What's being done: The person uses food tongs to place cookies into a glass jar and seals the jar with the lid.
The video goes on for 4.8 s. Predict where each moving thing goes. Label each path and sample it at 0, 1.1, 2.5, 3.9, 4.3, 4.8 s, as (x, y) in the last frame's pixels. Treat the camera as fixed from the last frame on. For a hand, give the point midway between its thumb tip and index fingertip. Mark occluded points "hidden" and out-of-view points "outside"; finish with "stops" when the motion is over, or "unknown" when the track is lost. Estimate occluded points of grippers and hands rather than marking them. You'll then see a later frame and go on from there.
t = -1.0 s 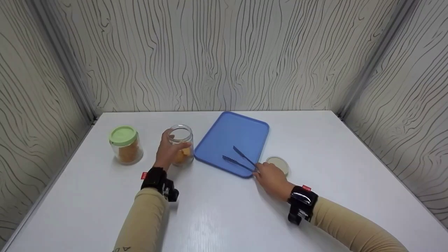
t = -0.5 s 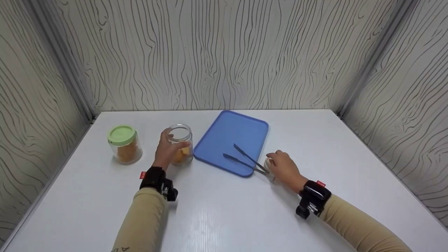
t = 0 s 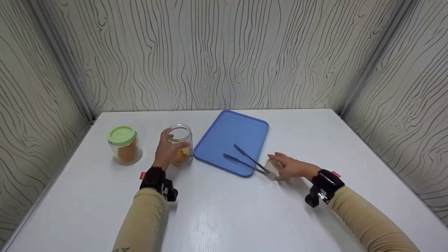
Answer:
round cream jar lid: (276, 167) (272, 152) (236, 142) (205, 140) (197, 138) (187, 134)
right hand: (279, 172) (273, 157) (237, 148) (205, 147) (197, 145) (186, 141)

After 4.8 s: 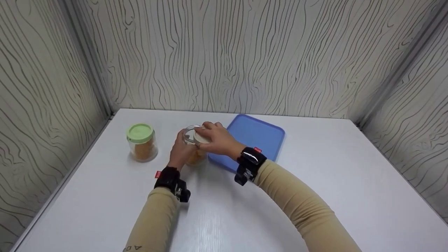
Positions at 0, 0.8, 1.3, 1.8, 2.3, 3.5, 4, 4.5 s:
round cream jar lid: (204, 136) (193, 131) stops
right hand: (203, 143) (191, 139) (190, 138) (191, 138) (192, 133) (191, 133) (188, 137) (190, 134)

